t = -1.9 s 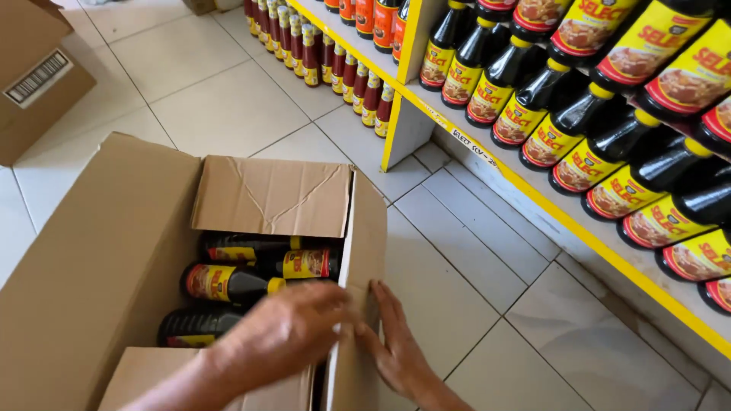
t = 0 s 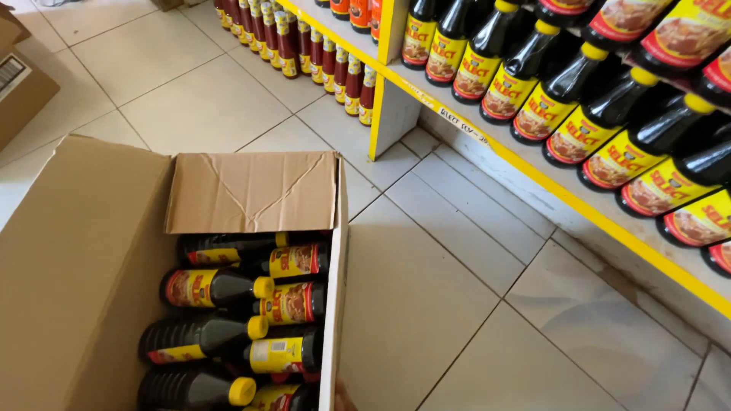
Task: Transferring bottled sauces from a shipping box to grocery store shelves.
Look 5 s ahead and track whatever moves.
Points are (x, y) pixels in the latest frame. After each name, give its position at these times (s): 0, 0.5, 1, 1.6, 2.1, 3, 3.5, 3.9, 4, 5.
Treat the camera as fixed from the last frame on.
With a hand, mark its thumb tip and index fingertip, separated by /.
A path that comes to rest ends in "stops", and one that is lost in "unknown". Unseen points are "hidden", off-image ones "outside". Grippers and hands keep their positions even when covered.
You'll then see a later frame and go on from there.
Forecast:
open cardboard box of sauce bottles: hidden hidden (229, 258) (245, 244) (237, 263) (229, 261) (229, 243) (230, 246) (230, 244) (238, 240)

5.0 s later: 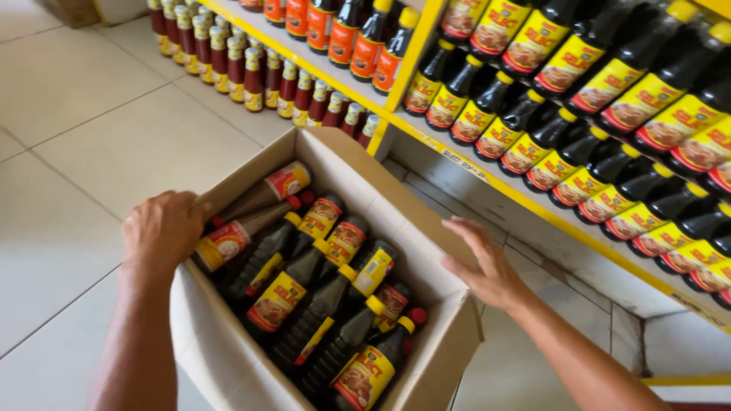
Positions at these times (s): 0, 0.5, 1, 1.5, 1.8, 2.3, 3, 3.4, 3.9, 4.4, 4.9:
open cardboard box of sauce bottles: (320, 285) (303, 277) (289, 279) (294, 294) (300, 302) (311, 294) (306, 280) (305, 270) stops
soy sauce bottle with yellow cap: (340, 346) (340, 346) (340, 346) (340, 346) (340, 346) (340, 346) (340, 346) (340, 346) (346, 353) (354, 332) (411, 310)
left hand: (207, 205)/(195, 209) (187, 214)/(173, 218) (156, 236)/(146, 246) (176, 226)/(157, 230) (180, 226)/(159, 234) (226, 201)/(204, 167) (272, 225)/(268, 217) (335, 278)/(327, 267) (364, 346)/(348, 329) (321, 335)/(330, 319) (368, 337)/(388, 293)
right hand: (443, 265)/(445, 229) (431, 258)/(417, 260) (428, 257)/(411, 261) (430, 261)/(421, 264) (431, 261)/(420, 261) (439, 268)/(429, 268) (435, 277)/(434, 254) (408, 275)/(402, 241) (382, 334)/(376, 309) (387, 335)/(377, 309) (447, 300)/(455, 277)

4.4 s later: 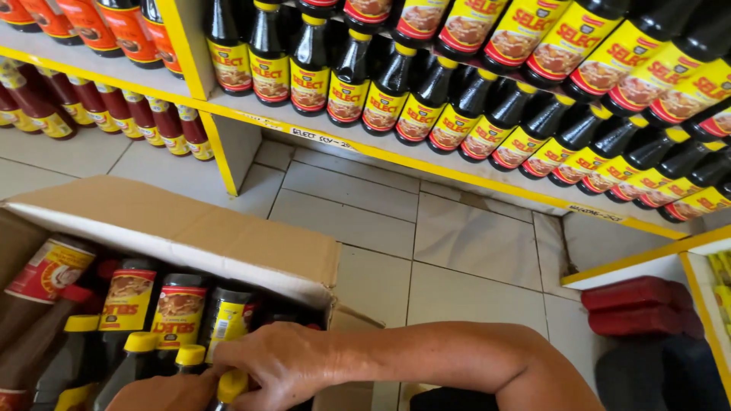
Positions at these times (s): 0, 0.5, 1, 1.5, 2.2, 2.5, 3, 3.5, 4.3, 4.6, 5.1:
soy sauce bottle with yellow cap: (226, 395) (240, 385) (334, 311) (422, 231) (438, 209) (423, 217) (389, 228) (391, 232) (446, 250) (478, 255) (500, 241)
left hand: (204, 400)/(220, 369) outside/(246, 338) (334, 349)/(319, 273) (420, 268)/(392, 206) (446, 257)/(407, 203) (432, 263)/(398, 214) (396, 272)/(356, 210) (393, 271)/(359, 211) (431, 283)/(407, 237) (450, 285)/(430, 244) (478, 264)/(466, 237)
right hand: (237, 410)/(225, 375) (248, 385)/(261, 339) (357, 294)/(363, 228) (414, 279)/(404, 234) (415, 252)/(426, 209) (410, 260)/(420, 214) (386, 271)/(392, 221) (383, 270)/(392, 223) (423, 283)/(435, 243) (450, 289)/(463, 251) (472, 268)/(489, 239)

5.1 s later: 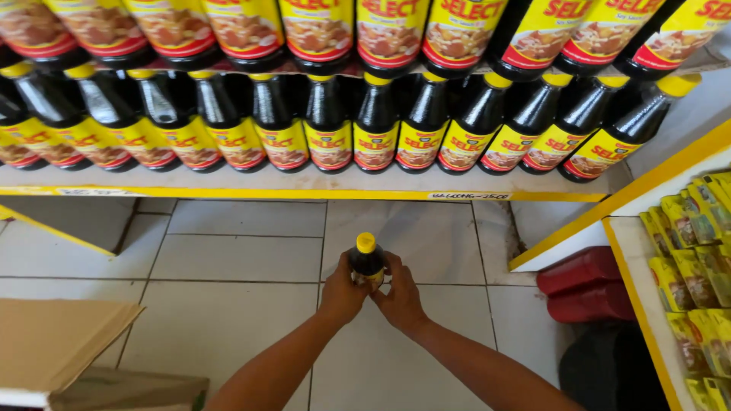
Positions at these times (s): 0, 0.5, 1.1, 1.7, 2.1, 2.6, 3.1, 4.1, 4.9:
soy sauce bottle with yellow cap: (367, 261) (421, 226) (460, 219) hidden hidden hidden (479, 207) stops
left hand: (373, 284)/(358, 254) (417, 249)/(401, 226) (455, 235)/(449, 227) (470, 221)/(469, 206) (470, 223)/(470, 207) (442, 260)/(437, 241) (344, 338)/(351, 315) outside outside
right hand: (369, 290)/(381, 253) (412, 248)/(430, 222) (449, 224)/(464, 209) (459, 218)/(470, 206) (462, 212)/(479, 200) (449, 222)/(470, 214) (340, 279)/(347, 272) outside outside

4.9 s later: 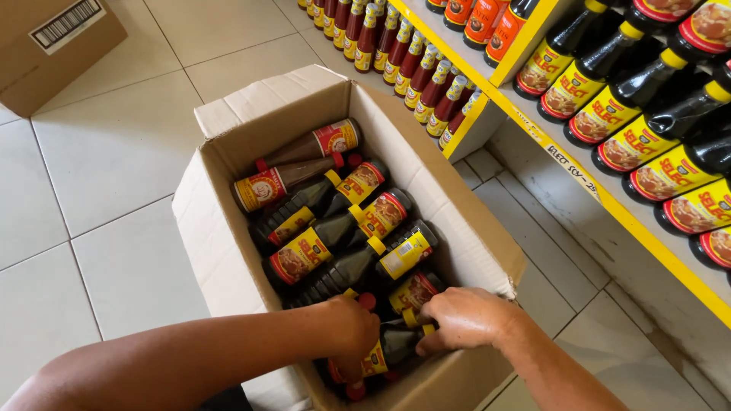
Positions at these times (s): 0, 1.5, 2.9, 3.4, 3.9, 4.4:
soy sauce bottle with yellow cap: (377, 352) (391, 338) (504, 195) (510, 212) (504, 235) (455, 254)
right hand: (421, 353)/(422, 330) (408, 334)/(414, 316) (465, 255)/(487, 202) (465, 264)/(495, 206) (464, 285)/(489, 237) (439, 288)/(474, 247)

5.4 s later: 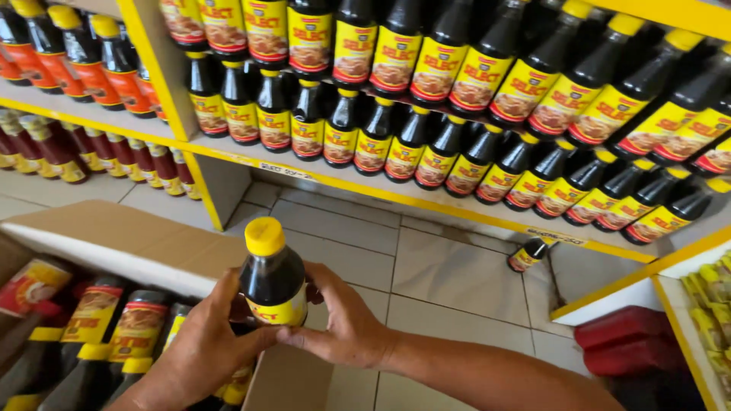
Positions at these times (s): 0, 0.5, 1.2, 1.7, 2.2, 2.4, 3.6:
soy sauce bottle with yellow cap: (274, 285) (313, 280) (379, 275) (403, 286) (447, 285) (462, 283) (521, 268)
left hand: (281, 332)/(264, 281) (325, 321)/(299, 266) (385, 313)/(362, 273) (408, 324)/(388, 288) (454, 312)/(435, 283) (467, 305)/(451, 278) (511, 292)/(500, 267)
right hand: (282, 337)/(285, 266) (320, 322)/(328, 265) (378, 318)/(388, 272) (393, 331)/(404, 286) (439, 315)/(452, 284) (454, 310)/(467, 279) (512, 280)/(522, 262)

